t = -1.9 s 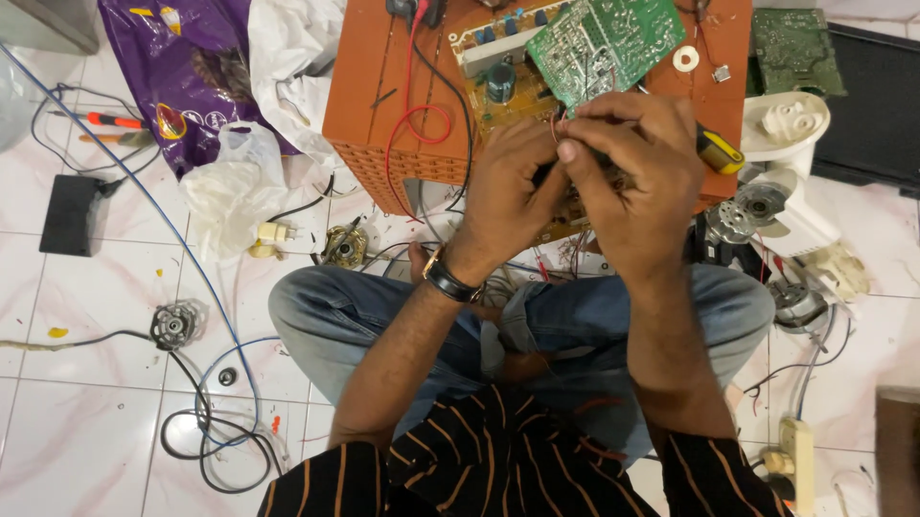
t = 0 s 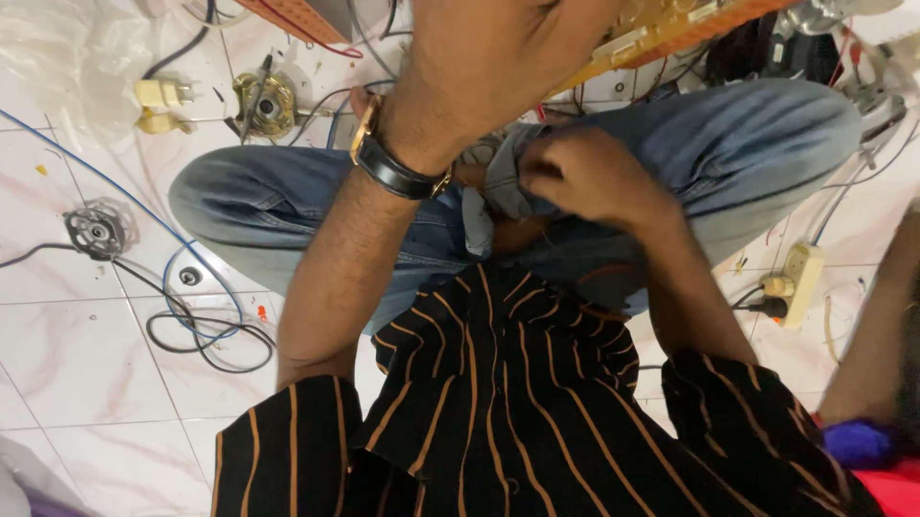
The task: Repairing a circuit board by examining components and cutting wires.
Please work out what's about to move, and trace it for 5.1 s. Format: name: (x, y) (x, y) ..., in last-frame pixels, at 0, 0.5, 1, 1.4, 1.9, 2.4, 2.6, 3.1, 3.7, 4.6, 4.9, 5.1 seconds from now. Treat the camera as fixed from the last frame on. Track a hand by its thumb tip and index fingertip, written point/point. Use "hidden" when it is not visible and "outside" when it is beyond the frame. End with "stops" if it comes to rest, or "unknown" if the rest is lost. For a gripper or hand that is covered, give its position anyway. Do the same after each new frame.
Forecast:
orange-handled wire cutters: hidden hidden hidden (650, 268) outside outside outside outside outside outside outside outside
right hand: (529, 181)/(534, 168) (591, 300)/(600, 279) (577, 332)/(567, 311) (677, 284)/(639, 245) outside outside outside outside outside outside outside outside

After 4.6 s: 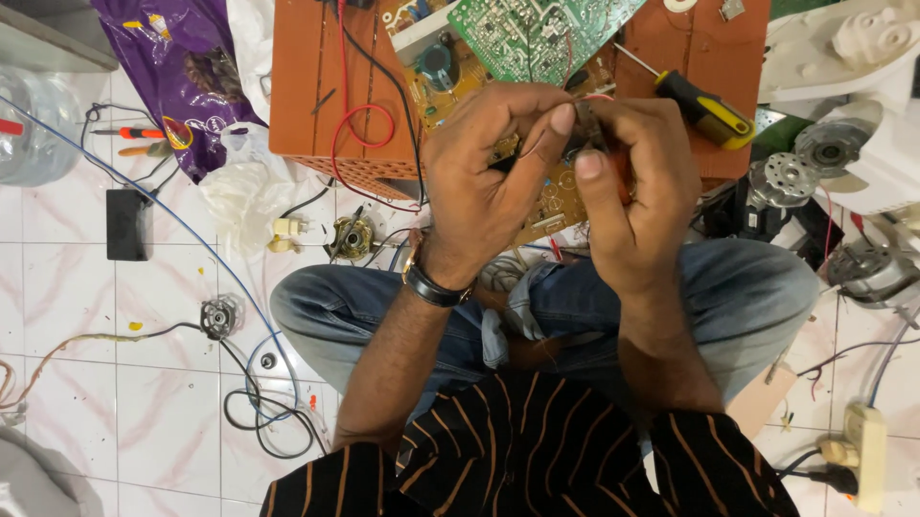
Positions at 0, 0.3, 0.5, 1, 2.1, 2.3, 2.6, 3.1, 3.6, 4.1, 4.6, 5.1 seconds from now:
orange-handled wire cutters: (598, 141) (597, 140) (601, 142) (600, 122) (601, 146) (599, 139) (585, 119) (591, 136) (574, 104) (587, 121) (603, 106) (592, 114)
thin red wire: (578, 99) (575, 99) (575, 99) (535, 172) (525, 175) (527, 171) (522, 169) (521, 175) (520, 167) (508, 98) (538, 55) (549, 67)
left hand: (566, 113)/(561, 98) (563, 112)/(557, 103) (566, 112)/(563, 99) (569, 103)/(563, 97) (557, 110)/(557, 100) (560, 109)/(558, 105) (553, 112)/(557, 108) (549, 113)/(548, 105) (543, 108)/(542, 109) (531, 93)/(525, 92) (513, 80)/(519, 89) (530, 86)/(530, 91)
right hand: (582, 149)/(592, 117) (578, 148)/(596, 127) (580, 143)/(596, 128) (591, 133)/(594, 134) (574, 149)/(597, 116) (577, 142)/(594, 121) (586, 141)/(583, 132) (567, 131)/(582, 113) (581, 118)/(566, 111) (563, 117)/(574, 79) (581, 95)/(598, 58) (565, 112)/(588, 85)

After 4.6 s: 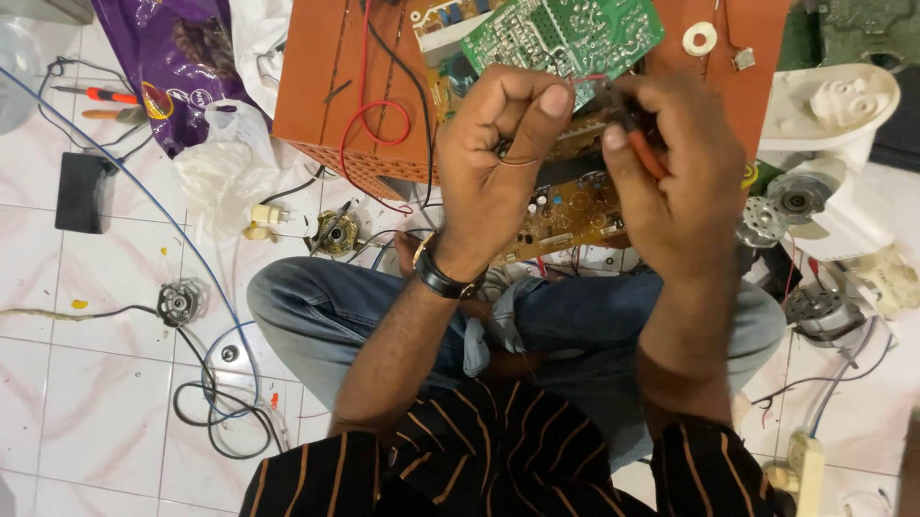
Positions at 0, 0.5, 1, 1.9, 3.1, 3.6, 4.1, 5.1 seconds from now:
orange-handled wire cutters: (632, 134) (621, 140) (616, 138) (672, 140) (686, 152) (655, 142) (642, 143) (641, 141)
thin red wire: (581, 79) (588, 92) (531, 167) (577, 186) (617, 139) (609, 79) (612, 89) (604, 103)
left hand: (556, 99)/(556, 108) (569, 107)/(565, 111) (573, 111)/(570, 110) (611, 144)/(612, 79) (612, 153)/(621, 112) (578, 95)/(578, 91) (583, 105)/(585, 92) (583, 113)/(586, 103)
right hand: (613, 121)/(633, 90) (597, 134)/(620, 112) (599, 138)/(608, 117) (620, 136)/(640, 119) (635, 143)/(649, 137) (626, 134)/(639, 111) (613, 143)/(616, 120) (612, 146)/(611, 127)

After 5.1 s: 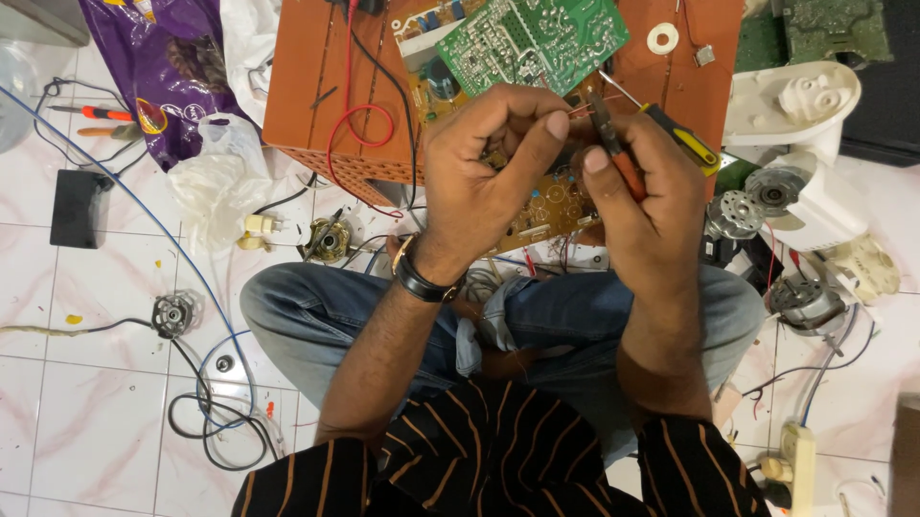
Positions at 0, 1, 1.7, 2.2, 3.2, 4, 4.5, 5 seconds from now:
orange-handled wire cutters: (614, 145) (655, 147) (656, 151) (605, 151) (618, 152) (617, 147) (602, 150) (600, 150)
thin red wire: (578, 109) (594, 148) (587, 89) (586, 98) (595, 112) (556, 110) (556, 110) (571, 100)
left hand: (558, 118)/(561, 109) (586, 160)/(585, 142) (560, 112)/(555, 99) (553, 113)/(552, 103) (564, 125)/(560, 116) (563, 114)/(563, 103) stops
right hand: (587, 149)/(586, 132) (612, 142)/(622, 139) (629, 150)/(638, 129) (580, 152)/(591, 140) (587, 147)/(597, 140) (593, 148)/(596, 135) (574, 152)/(590, 136) (571, 149)/(586, 135)

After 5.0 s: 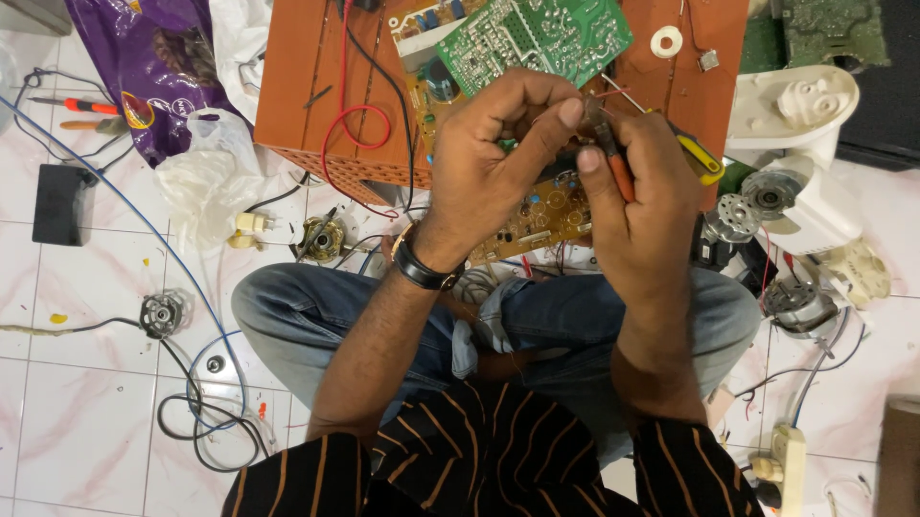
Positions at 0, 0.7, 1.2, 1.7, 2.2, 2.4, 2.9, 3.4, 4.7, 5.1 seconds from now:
orange-handled wire cutters: (609, 146) (614, 137) (622, 126) (664, 112) (710, 96) (645, 110) (629, 112) (628, 111) (621, 108) (618, 108)
green circuit board: (538, 39) (525, 40) (525, 39) (515, 36) (529, 18) (530, 20) (524, 25) (522, 22) stops
thin red wire: (582, 95) (529, 137) (530, 139) (499, 164) (506, 107) (512, 107) (522, 108) (521, 103) (581, 53) (584, 52)
left hand: (570, 111)/(572, 101) (571, 101)/(576, 95) (568, 93)/(571, 89) (527, 109)/(537, 106) (550, 68)/(551, 80) (554, 68)/(559, 77) (559, 79)/(573, 84) (560, 75)/(574, 82) (564, 68)/(562, 72) (562, 66)/(561, 61)
right hand: (580, 145)/(595, 131) (588, 134)/(599, 126) (601, 123)/(619, 102) outside (685, 88)/(711, 65) (612, 107)/(644, 56) (591, 119)/(625, 75) (589, 121)/(623, 75) (589, 120)/(621, 64) (584, 119)/(619, 63)

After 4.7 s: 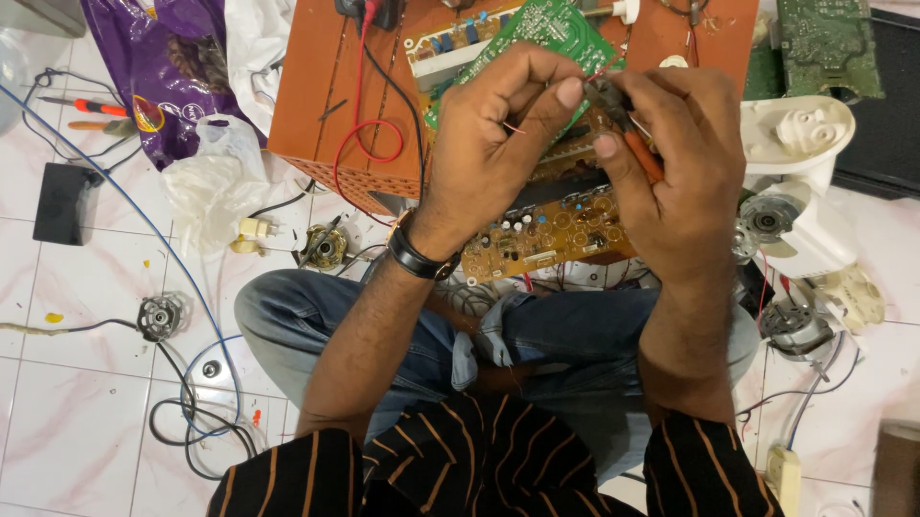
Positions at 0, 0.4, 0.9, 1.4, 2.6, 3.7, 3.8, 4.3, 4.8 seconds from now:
orange-handled wire cutters: (625, 126) (623, 127) (622, 129) (632, 113) hidden (604, 45) (602, 40) (616, 4) hidden
green circuit board: (538, 43) (535, 44) (536, 42) (538, 44) (565, 117) stops
thin red wire: (589, 76) (592, 76) (519, 135) (542, 143) (532, 92) (564, 17) (563, 19) hidden hidden
left hand: (574, 89)/(571, 93) (572, 87)/(571, 83) (572, 86)/(570, 86) (581, 80)/(581, 66) (569, 29)/(569, 32) (546, 27)/(563, 57) (544, 24)/(562, 52) outside/(553, 19) (509, 27)/(530, 43)
right hand: (596, 137)/(626, 87) (591, 135)/(624, 86) (594, 129)/(619, 99) (607, 112)/(625, 82) outside/(804, 11) (581, 67)/(606, 32) (580, 59)/(603, 24) (576, 6)/(585, 2) outside

